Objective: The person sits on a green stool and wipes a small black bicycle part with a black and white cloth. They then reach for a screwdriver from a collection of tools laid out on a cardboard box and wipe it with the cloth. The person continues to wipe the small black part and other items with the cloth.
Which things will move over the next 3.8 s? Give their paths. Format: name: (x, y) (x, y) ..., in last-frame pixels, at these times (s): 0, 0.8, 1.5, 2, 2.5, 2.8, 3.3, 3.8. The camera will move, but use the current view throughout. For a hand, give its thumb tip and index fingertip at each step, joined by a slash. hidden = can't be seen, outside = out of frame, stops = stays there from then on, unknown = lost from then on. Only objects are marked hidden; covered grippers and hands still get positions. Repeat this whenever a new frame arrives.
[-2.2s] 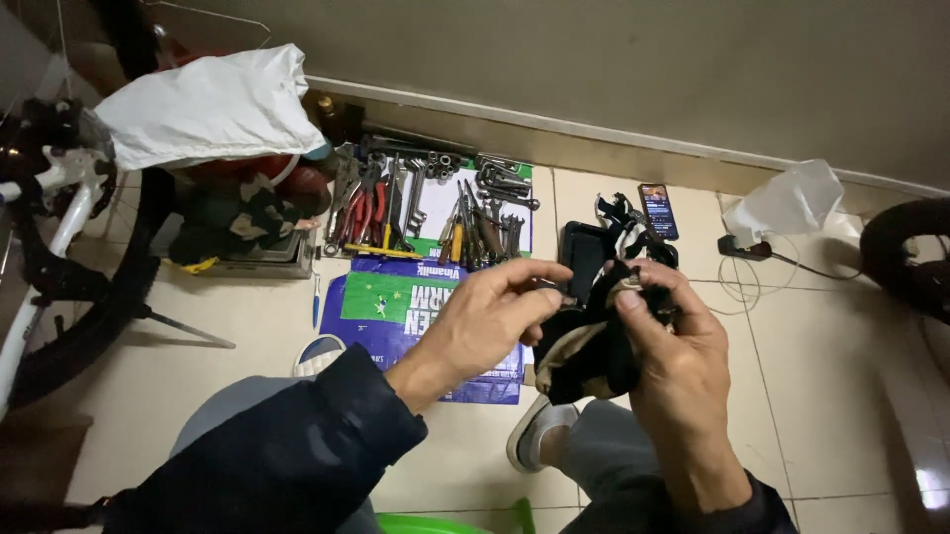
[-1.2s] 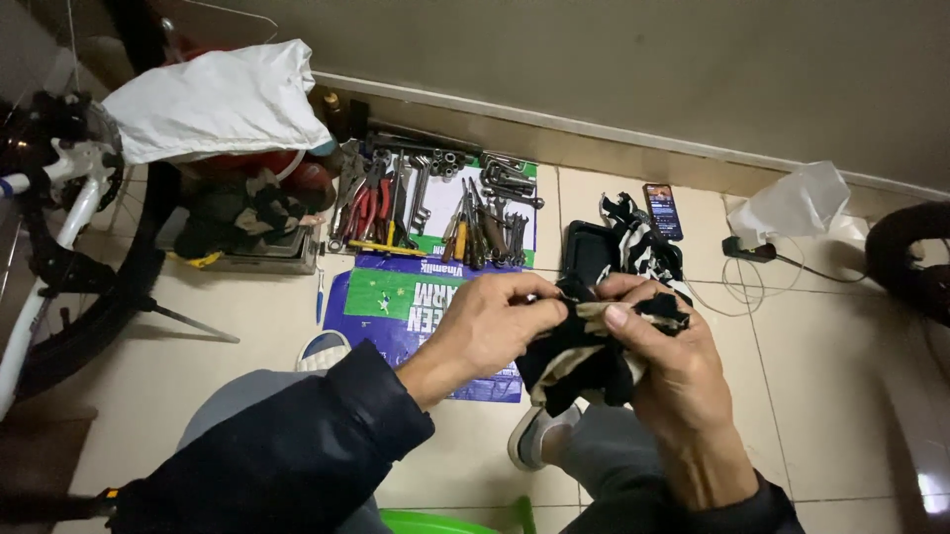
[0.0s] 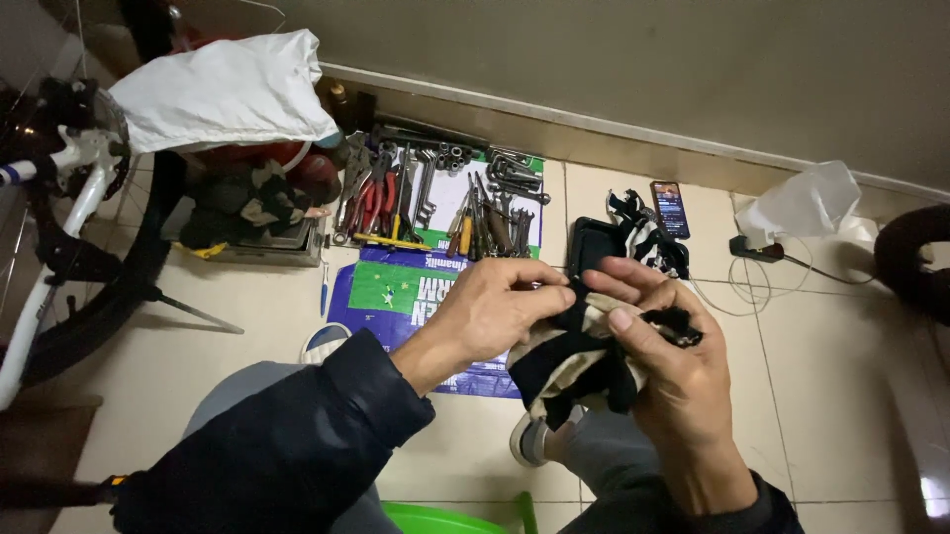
black and cream striped rag: (579, 360) (582, 352) (579, 366) (588, 374) (568, 376) (579, 375) (601, 360) (583, 358)
small dark metal socket: (567, 288) (572, 295) (575, 306) (575, 308) (574, 310) (574, 311) (556, 273) (559, 299)
left hand: (562, 300)/(567, 298) (556, 312)/(570, 285) (567, 307)/(564, 324) (567, 336)/(593, 319) (574, 318)/(563, 330) (565, 331)/(582, 307) (571, 311)/(581, 265) (556, 318)/(568, 286)
right hand: (618, 320)/(641, 329) (593, 331)/(619, 334) (579, 347)/(601, 354) (626, 317)/(640, 326) (586, 334)/(601, 340) (612, 327)/(624, 338) (654, 294)/(649, 295) (585, 315)/(585, 301)

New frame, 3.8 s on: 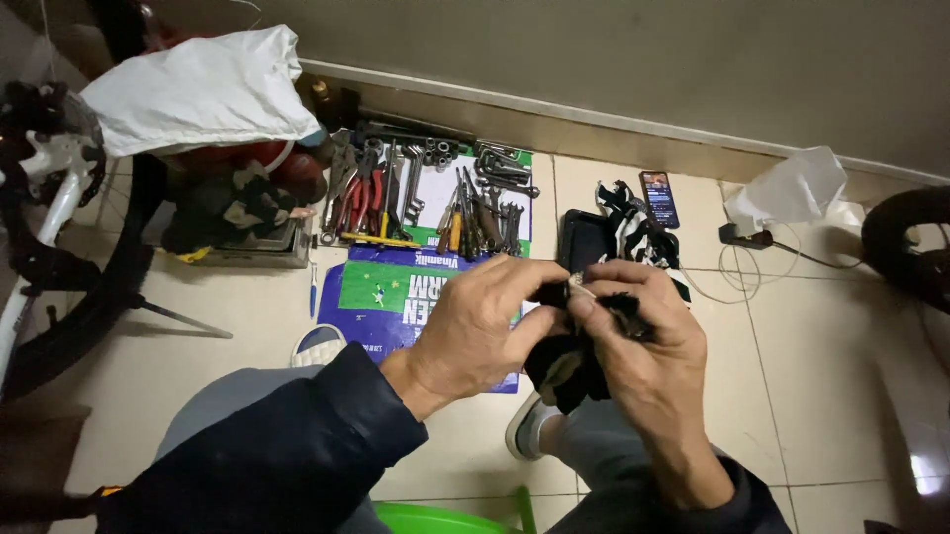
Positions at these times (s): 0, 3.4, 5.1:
small dark metal socket: (551, 294) (434, 158) hidden
left hand: (548, 313)/(559, 280) (437, 168)/(431, 155) unknown

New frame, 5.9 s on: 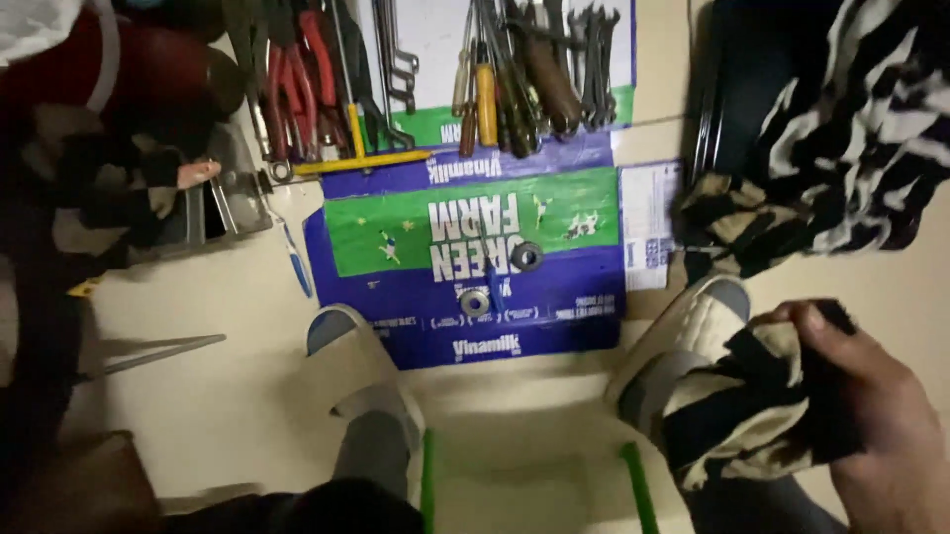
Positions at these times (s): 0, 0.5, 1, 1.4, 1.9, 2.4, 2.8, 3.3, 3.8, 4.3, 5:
black and cream striped rag: (760, 398) (689, 338) (627, 298) (635, 297) (674, 292) hidden hidden hidden hidden hidden hidden
black ring-shaped bicycle part: (527, 257) (527, 257) (527, 257) (528, 267) (528, 266) hidden hidden hidden (778, 525) hidden hidden
right hand: (814, 321)/(778, 318) (738, 288)/(727, 278) (649, 325)/(628, 295) (636, 322)/(634, 287) (706, 308)/(698, 288) unknown

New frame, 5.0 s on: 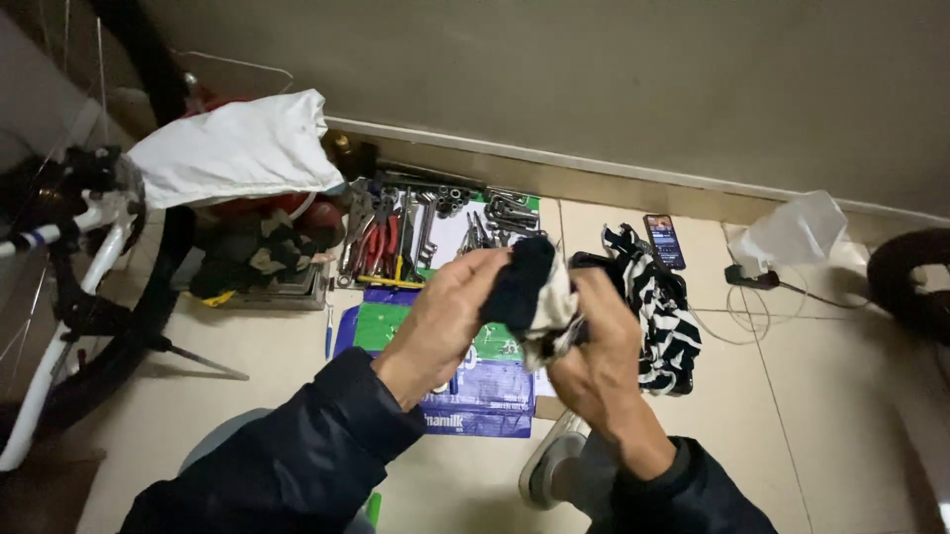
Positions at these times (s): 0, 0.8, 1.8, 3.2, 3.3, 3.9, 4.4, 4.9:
black and cream striped rag: (537, 297) (589, 262) (589, 257) (586, 275) (588, 269) (531, 324) (531, 306) (535, 288)
black ring-shaped bicycle part: hidden (520, 259) (524, 282) (491, 299) (498, 309) hidden hidden hidden
left hand: (500, 251)/(524, 253) (496, 233)/(526, 241) (515, 255)/(537, 267) (523, 259)/(513, 286) (532, 271)/(521, 295) (482, 255)/(509, 269) (512, 242)/(528, 275) (484, 237)/(501, 244)
right hand: (544, 302)/(543, 297) (548, 258)/(548, 275) (544, 240)/(556, 236) (613, 276)/(620, 254) (617, 273)/(624, 257) (524, 309)/(511, 283) (525, 272)/(518, 266) (504, 317)/(530, 269)

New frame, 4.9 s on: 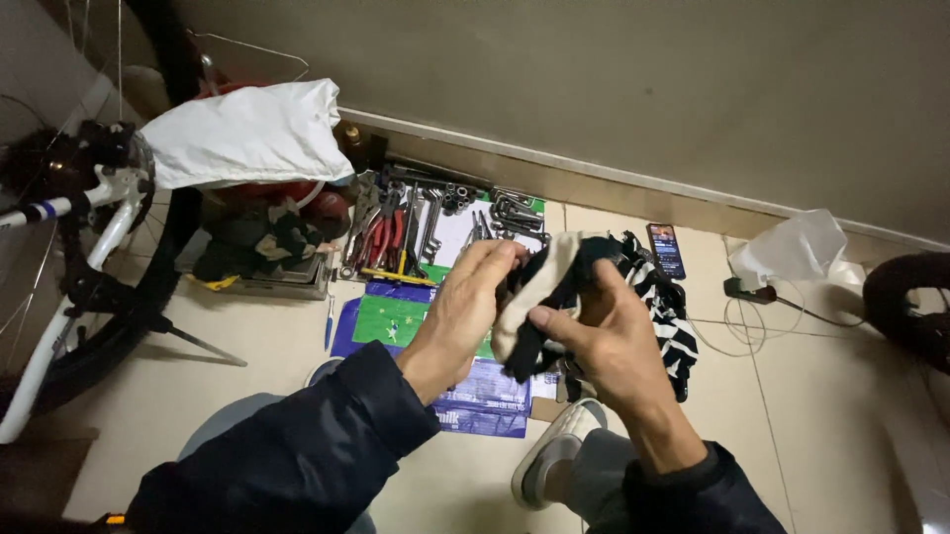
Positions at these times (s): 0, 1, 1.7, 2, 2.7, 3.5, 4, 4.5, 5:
black and cream striped rag: (552, 297) (595, 291) (577, 277) (579, 260) (575, 262) (584, 270) (549, 285) (596, 297) (561, 270)
black ring-shaped bicycle part: hidden (512, 296) hidden hidden hidden (554, 278) (552, 274) (549, 271) (537, 268)
left hand: (503, 243)/(518, 251) (519, 262)/(531, 244) (533, 272)/(543, 255) (546, 276)/(555, 259) (555, 275)/(558, 256) (547, 264)/(556, 242) (521, 244)/(548, 256) (530, 253)/(554, 251) (528, 262)/(541, 248)
right hand: (519, 324)/(547, 278) (571, 288)/(618, 251) (575, 271)/(571, 248) (577, 256)/(578, 236) (571, 255)/(574, 251) (586, 248)/(580, 243) (550, 294)/(552, 270) (608, 247)/(599, 244) (563, 269)/(568, 247)

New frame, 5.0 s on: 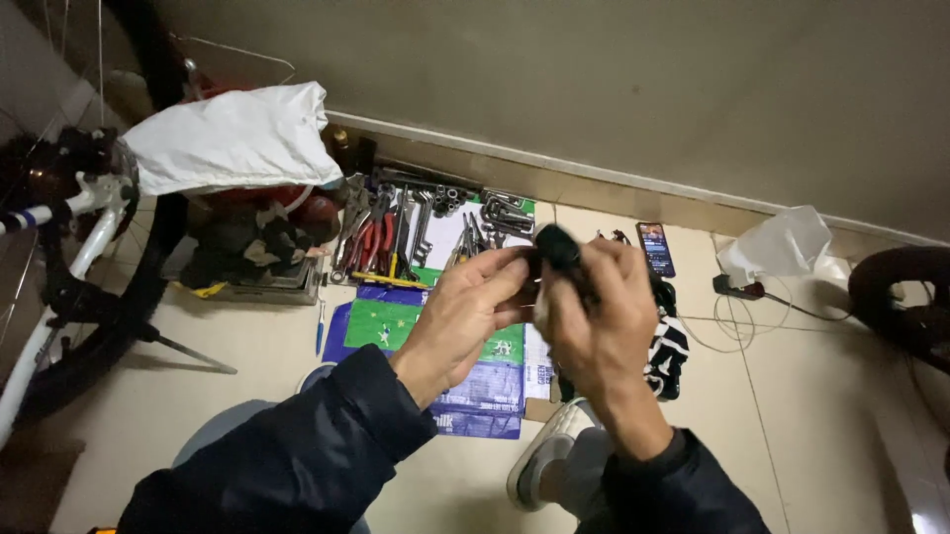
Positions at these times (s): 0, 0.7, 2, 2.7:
black and cream striped rag: (555, 270) (565, 284) (551, 287) (554, 294)
right hand: (557, 269)/(562, 247) (558, 275)/(558, 249) (548, 290)/(550, 261) (548, 292)/(554, 272)

